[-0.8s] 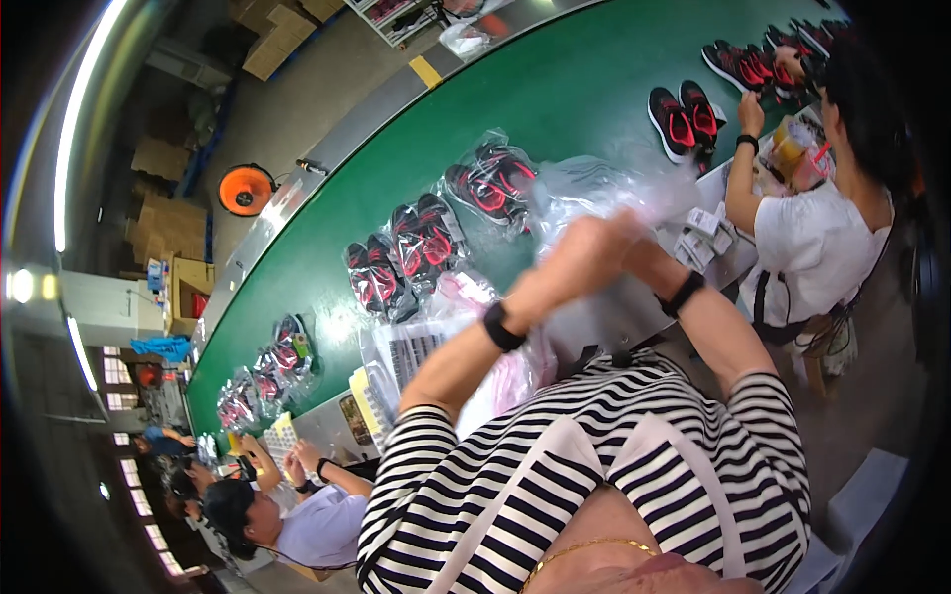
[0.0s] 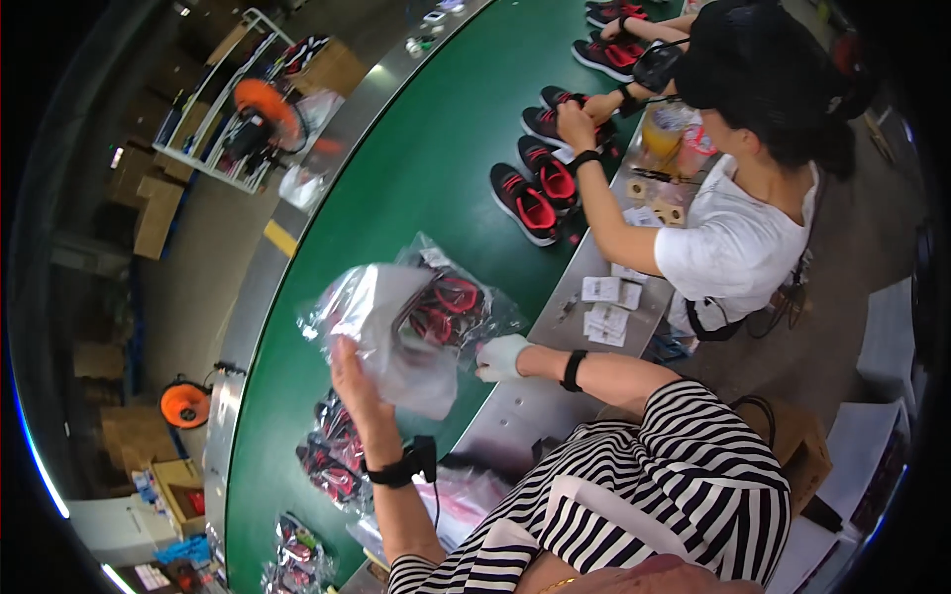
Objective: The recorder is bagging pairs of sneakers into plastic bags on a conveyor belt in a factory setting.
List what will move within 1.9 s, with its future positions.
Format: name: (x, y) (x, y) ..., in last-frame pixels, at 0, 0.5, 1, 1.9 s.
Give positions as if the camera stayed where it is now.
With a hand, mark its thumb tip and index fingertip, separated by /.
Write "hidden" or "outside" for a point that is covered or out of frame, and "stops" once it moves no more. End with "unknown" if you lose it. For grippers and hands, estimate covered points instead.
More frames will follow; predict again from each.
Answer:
clear plastic zip bag: (386, 334) (419, 354) (500, 369) (402, 304)
pair of black and red sneakers: (535, 189) (535, 189) (535, 189) (521, 213)
left hand: (342, 341)/(347, 328) (341, 373)/(346, 360) (459, 410)/(462, 414) (343, 309)/(357, 316)
right hand: (490, 379)/(492, 364) (514, 320)/(517, 312) (471, 364)/(471, 354) (536, 270)/(538, 244)

